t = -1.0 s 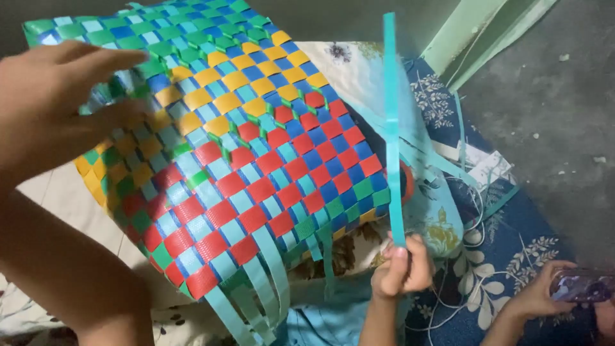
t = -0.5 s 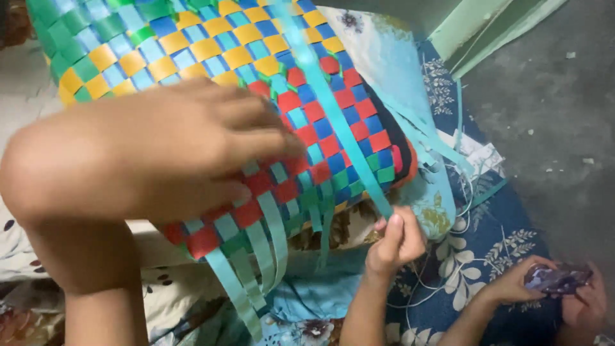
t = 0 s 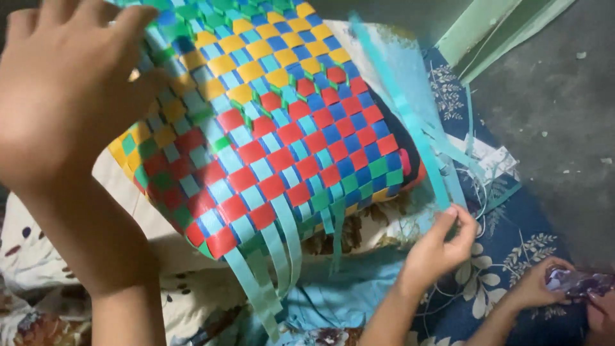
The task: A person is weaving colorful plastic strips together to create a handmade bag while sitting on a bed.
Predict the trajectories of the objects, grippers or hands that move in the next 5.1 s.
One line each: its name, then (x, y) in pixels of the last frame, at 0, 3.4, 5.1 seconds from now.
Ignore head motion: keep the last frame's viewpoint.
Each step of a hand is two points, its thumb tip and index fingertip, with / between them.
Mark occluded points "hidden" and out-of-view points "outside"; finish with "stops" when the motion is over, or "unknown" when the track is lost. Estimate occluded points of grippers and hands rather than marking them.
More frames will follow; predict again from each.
multicolored woven plastic bag: (255, 120) hidden (263, 106)
long turquoise plastic strip: (404, 115) (370, 77) (370, 77)
light blue weaving strip: (229, 159) (243, 138) (245, 134)
right hand: (450, 212)/(449, 206) (297, 206)/(326, 251) (283, 190)/(318, 230)

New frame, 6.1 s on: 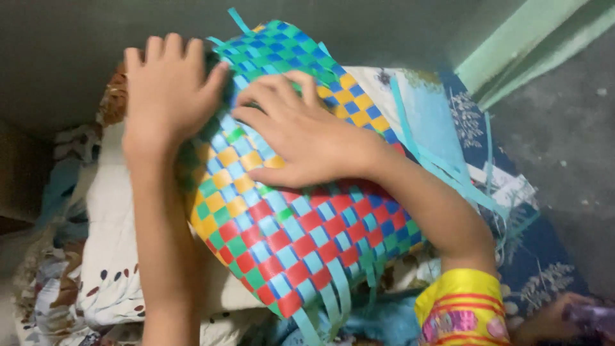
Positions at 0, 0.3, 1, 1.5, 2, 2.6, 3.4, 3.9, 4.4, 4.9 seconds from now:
multicolored woven plastic bag: (293, 173) (287, 175) (286, 175) (286, 174) (288, 173) (285, 170) (283, 168) stops
light blue weaving strip: (294, 202) (252, 140) (268, 142) (269, 146) (281, 162) (279, 170) (272, 162) (268, 162) stops
left hand: (225, 68)/(198, 63) (226, 66)/(199, 68) (235, 71)/(202, 71) (236, 73)/(204, 69) (240, 73)/(208, 68) (240, 73)/(206, 68) (238, 72)/(205, 68) (236, 70)/(203, 66) stops
right hand: (250, 174)/(242, 121) (240, 161)/(249, 123) (266, 152)/(272, 130) (270, 162)/(263, 134) (281, 160)/(280, 156) (271, 169)/(273, 165) (272, 150)/(271, 156) (265, 150)/(271, 156) (259, 159)/(271, 165) (262, 158)/(261, 150)

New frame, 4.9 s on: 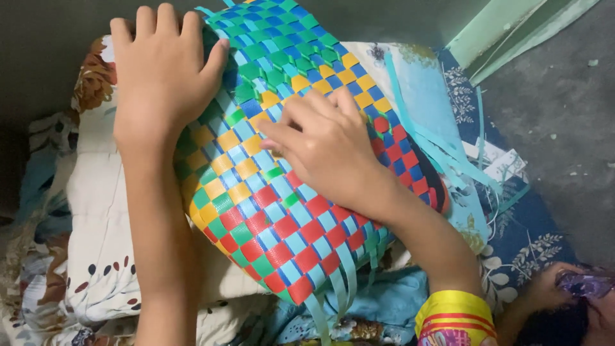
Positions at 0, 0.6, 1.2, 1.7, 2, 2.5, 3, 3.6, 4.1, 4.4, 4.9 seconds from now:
light blue weaving strip: (266, 140) (263, 134) (272, 133) (274, 141) (272, 143) (270, 146) (268, 142) (262, 128) (252, 126) (261, 136) (242, 111)
right hand: (262, 137)/(262, 128) (259, 139)/(243, 110) (273, 136)/(265, 124) (270, 144)/(273, 137) (267, 145)/(268, 139) (270, 146)/(262, 139) (269, 145)/(266, 136) (263, 147)/(265, 141) (255, 150)/(257, 134) (256, 147)/(246, 88) (249, 106)/(249, 106)

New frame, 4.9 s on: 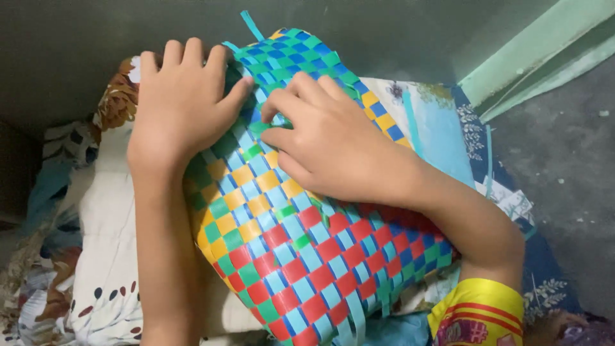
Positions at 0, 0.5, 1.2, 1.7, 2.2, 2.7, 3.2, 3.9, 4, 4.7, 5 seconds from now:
light blue weaving strip: (268, 144) (265, 136) (271, 156) (280, 138) (274, 131) (277, 135) (283, 147) (275, 149) stops
right hand: (276, 141)/(275, 140) (260, 140)/(280, 136) (279, 141)/(279, 148) (281, 125)/(287, 130) (285, 147)/(297, 136) (272, 160)/(275, 129) (280, 152)/(284, 146) (278, 156)/(279, 141) (278, 159)/(273, 140) (271, 146)/(279, 138) (270, 148)/(278, 136)

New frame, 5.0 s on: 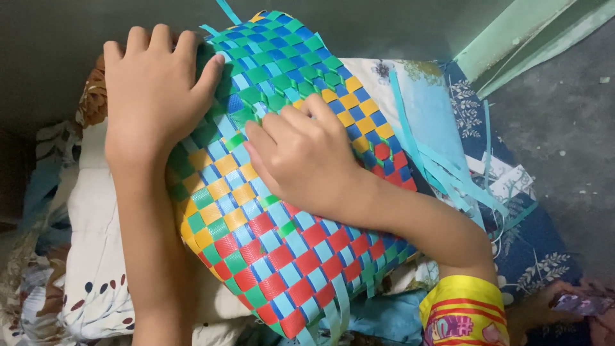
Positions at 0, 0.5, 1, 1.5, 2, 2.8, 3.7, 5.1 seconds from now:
light blue weaving strip: (246, 135) (243, 126) (245, 137) (249, 129) (221, 114) (229, 92) (228, 85) (231, 85)
left hand: (218, 56)/(186, 54) (218, 57)/(185, 53) (218, 56)/(189, 46) (216, 54)/(186, 50) (204, 57)/(181, 60) (213, 58)/(190, 61) (213, 58)/(196, 52) (217, 56)/(192, 56)
right hand: (243, 138)/(250, 125) (246, 141)/(245, 116) (240, 154)/(246, 129) (235, 145)/(233, 81) (221, 101)/(236, 100) (223, 76)/(231, 74) (236, 111)/(242, 111) (241, 110)/(245, 115)

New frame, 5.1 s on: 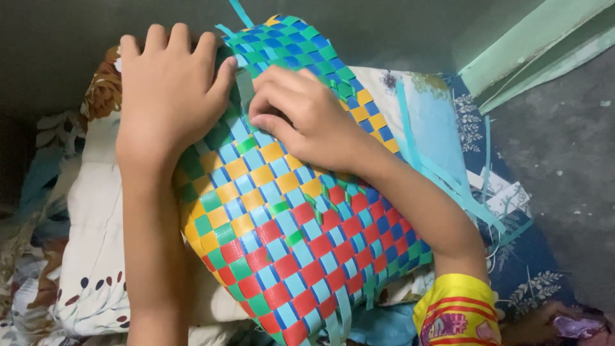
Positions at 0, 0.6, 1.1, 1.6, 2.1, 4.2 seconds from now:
light blue weaving strip: (245, 91) (241, 90) (241, 90) (241, 90) (244, 83) (253, 115)
left hand: (230, 60)/(204, 57) (223, 64)/(204, 50) (219, 64)/(204, 48) (219, 67)/(204, 52) (221, 71)/(210, 59) (16, 45)/(51, 12)
right hand: (252, 116)/(256, 121) (280, 80)/(274, 92) (282, 74)/(277, 97) (386, 25)/(403, 3) (246, 125)/(225, 79) (253, 112)/(245, 101)

